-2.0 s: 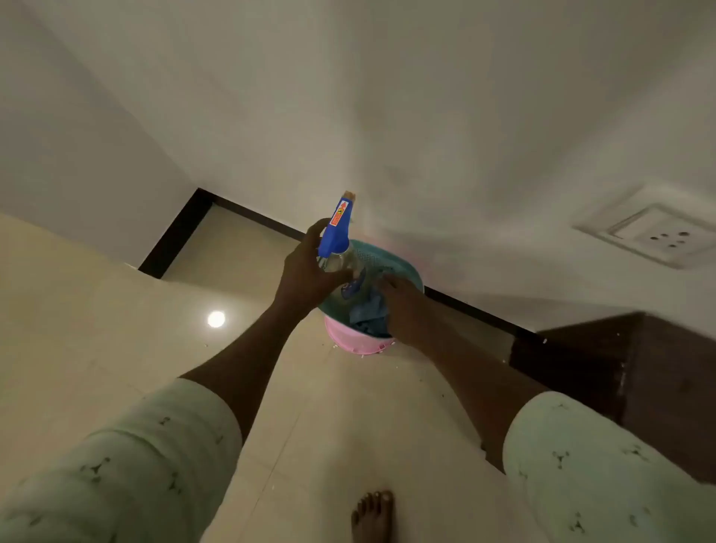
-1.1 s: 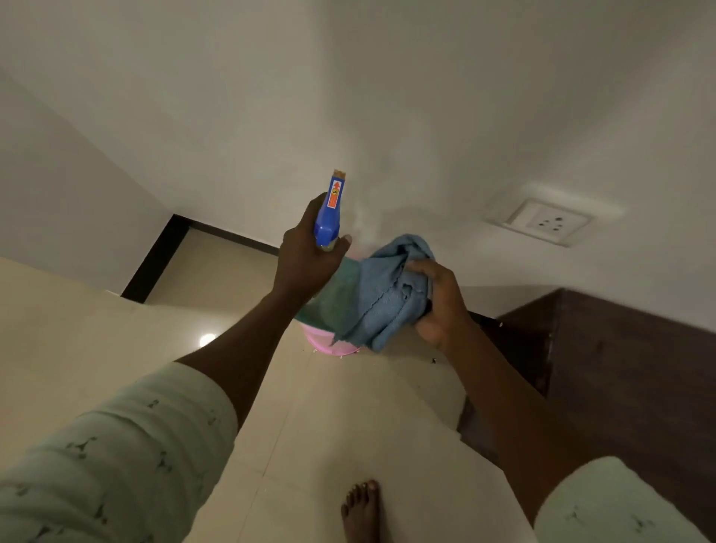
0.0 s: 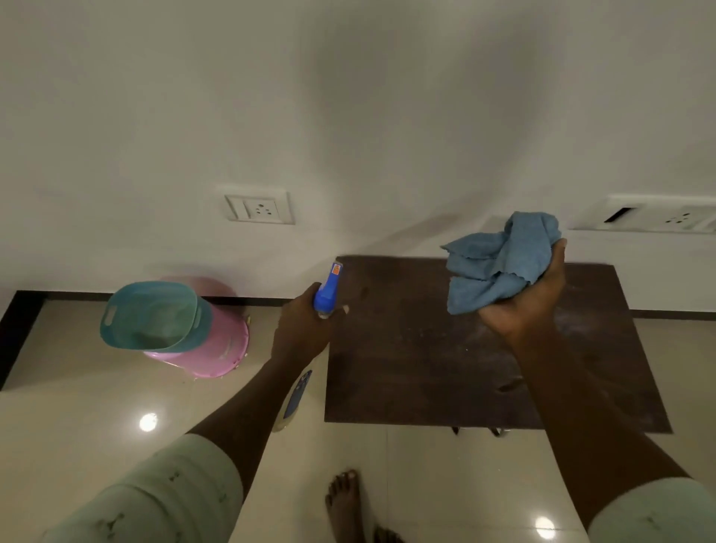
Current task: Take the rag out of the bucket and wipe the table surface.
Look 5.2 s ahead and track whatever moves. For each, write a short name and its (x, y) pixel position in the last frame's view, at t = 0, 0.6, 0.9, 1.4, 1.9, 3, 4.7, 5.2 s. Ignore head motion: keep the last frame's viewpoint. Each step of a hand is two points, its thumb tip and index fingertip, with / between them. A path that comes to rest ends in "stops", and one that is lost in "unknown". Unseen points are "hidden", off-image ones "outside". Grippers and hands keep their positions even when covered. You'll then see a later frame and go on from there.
clear spray bottle with blue nozzle: (309, 347) (296, 384) (293, 362) (303, 353) (298, 333) (303, 340) (366, 341) (383, 340)
blue cloth rag: (503, 262) (486, 270) (416, 322) (370, 348) (353, 321) (353, 273) (505, 325) (518, 321)
left hand: (347, 304)/(332, 296) (334, 376)/(336, 349) (328, 341)/(321, 318) (331, 327)/(320, 312) (322, 305)/(310, 294) (329, 309)/(319, 308) (406, 313)/(392, 301) unknown
right hand: (549, 237)/(503, 232) (518, 247)/(474, 259) (398, 333)/(409, 317) (347, 389)/(349, 349) (331, 354)/(330, 322) (326, 296)/(329, 266) (498, 331)/(501, 329) unknown

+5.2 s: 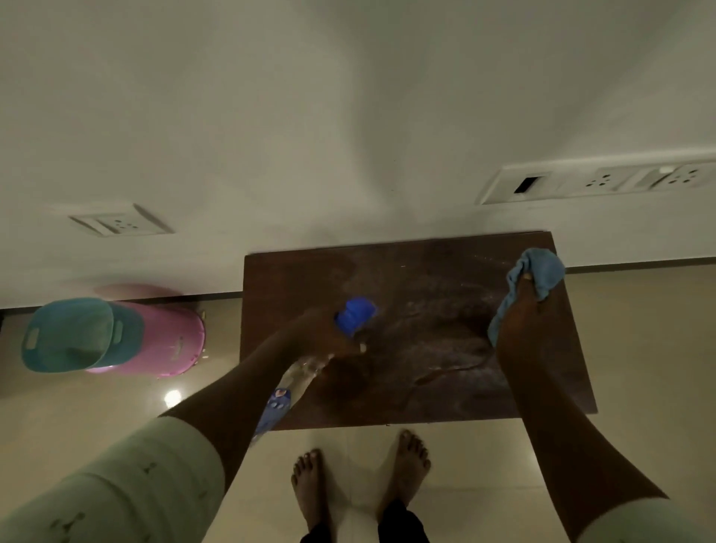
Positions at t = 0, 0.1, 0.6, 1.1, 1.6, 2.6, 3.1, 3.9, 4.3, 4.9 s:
clear spray bottle with blue nozzle: (271, 352) (274, 351) (290, 349) (293, 373) (291, 360) (273, 371) (288, 412) (302, 422) (361, 386) (434, 385)
blue cloth rag: (423, 314) (427, 313) (443, 306) (426, 289) (418, 268) (335, 317) (376, 350) (408, 406) (514, 351) (670, 280)

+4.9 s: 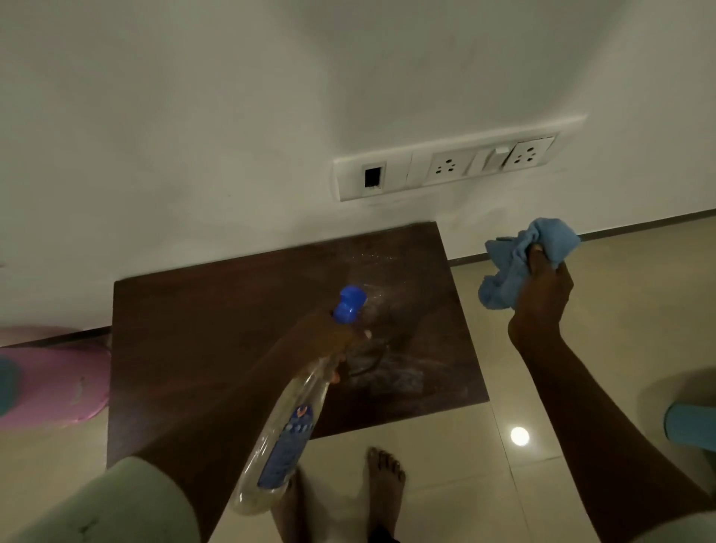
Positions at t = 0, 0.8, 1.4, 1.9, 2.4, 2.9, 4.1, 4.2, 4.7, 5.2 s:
clear spray bottle with blue nozzle: (304, 400) (274, 390) (257, 385) (258, 370) (254, 359) (251, 360) (349, 374) (352, 341) (315, 324) (295, 338)
blue cloth rag: (524, 260) (412, 363) (430, 339) (387, 299) (341, 263) (338, 260) (483, 237) (469, 265) (417, 235) (441, 239)
left hand: (368, 340)/(354, 328) (328, 329)/(314, 330) (311, 323)/(300, 321) (308, 304)/(301, 309) (304, 291)/(299, 299) (300, 291)/(295, 299) (416, 327)/(402, 323) (414, 294)/(401, 288) (369, 269)/(360, 272) (355, 283)/(347, 293)
right hand: (532, 248)/(525, 242) (391, 384)/(407, 355) (401, 356)/(422, 328) (368, 325)/(373, 290) (332, 286)/(325, 263) (321, 280)/(316, 259) (488, 239)/(476, 242) (468, 267)/(462, 268) (401, 245)/(419, 225) (419, 251)/(433, 228)

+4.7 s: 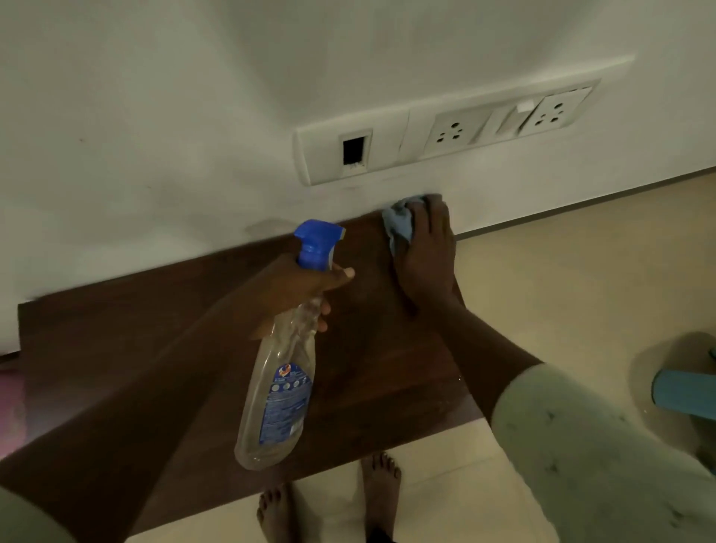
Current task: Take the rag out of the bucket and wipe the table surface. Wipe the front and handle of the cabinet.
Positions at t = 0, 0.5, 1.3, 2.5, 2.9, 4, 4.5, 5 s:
clear spray bottle with blue nozzle: (290, 349) (264, 372) (243, 438) (83, 505) (54, 527) outside outside outside
blue cloth rag: (407, 221) (436, 224) (476, 354) (402, 269) (229, 327) (456, 383) (482, 419) (443, 532)
left hand: (355, 273)/(342, 276) (337, 294)/(328, 304) (313, 353)/(308, 356) (123, 398)/(149, 401) (90, 417)/(131, 410) (105, 528)/(147, 505) outside outside
right hand: (390, 234)/(409, 208) (411, 240)/(426, 210) (445, 366)/(465, 336) (368, 273)/(400, 246) (229, 362)/(219, 315) (432, 400)/(449, 375) (485, 422)/(493, 406) (451, 527)/(426, 517)

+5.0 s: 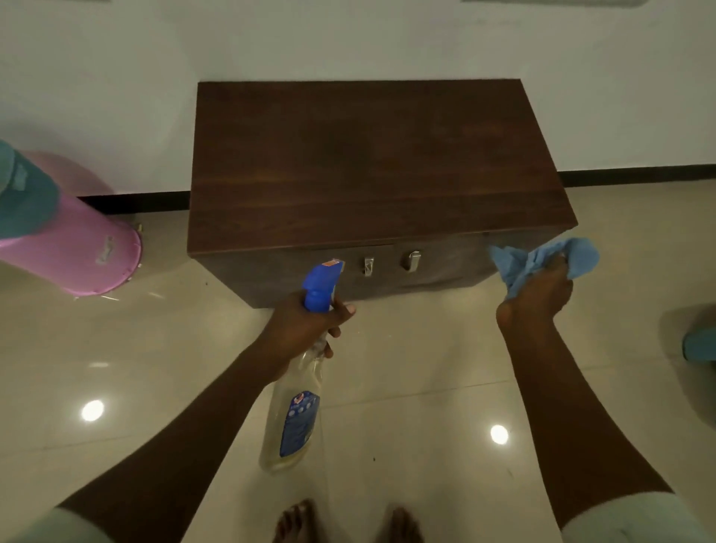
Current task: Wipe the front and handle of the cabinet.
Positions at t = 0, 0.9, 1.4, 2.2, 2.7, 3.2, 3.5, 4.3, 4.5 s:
clear spray bottle with blue nozzle: (303, 366) (332, 352) (327, 336) (317, 340) stops
blue cloth rag: (541, 263) (437, 267) (378, 265) (377, 263) (374, 264) (373, 265) (367, 277) (362, 279) (368, 281)
left hand: (353, 307)/(343, 311) (367, 317)/(357, 316) (353, 303)/(345, 316) (345, 309)/(339, 314) (346, 312)/(339, 313) (346, 304)/(338, 312) (343, 305)/(336, 311) (349, 303)/(343, 306) (349, 302)/(342, 306)
right hand: (549, 259)/(528, 250) (443, 265)/(447, 257) (362, 271)/(383, 260) (363, 261)/(384, 257) (371, 256)/(384, 263) (377, 252)/(384, 252) (364, 273)/(373, 271) (349, 274)/(359, 269) (363, 275)/(371, 270)

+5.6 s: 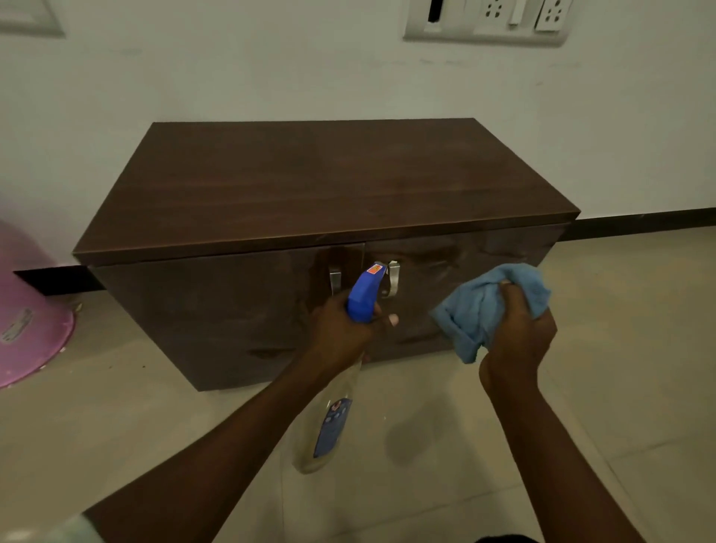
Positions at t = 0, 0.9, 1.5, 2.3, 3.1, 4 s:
clear spray bottle with blue nozzle: (341, 369) (335, 388) (321, 363) (331, 371) (322, 378) (314, 376)
blue cloth rag: (490, 306) (448, 300) (389, 263) (402, 288) (390, 285) (401, 281)
left hand: (394, 316)/(379, 315) (388, 342)/(375, 342) (361, 314)/(351, 313) (373, 323)/(362, 322) (370, 330)/(361, 329) (360, 331)/(354, 330)
right hand: (508, 283)/(502, 287) (445, 295)/(448, 289) (380, 278)/(388, 262) (378, 296)/(402, 300) (376, 293)/(393, 290) (378, 287)/(408, 282)

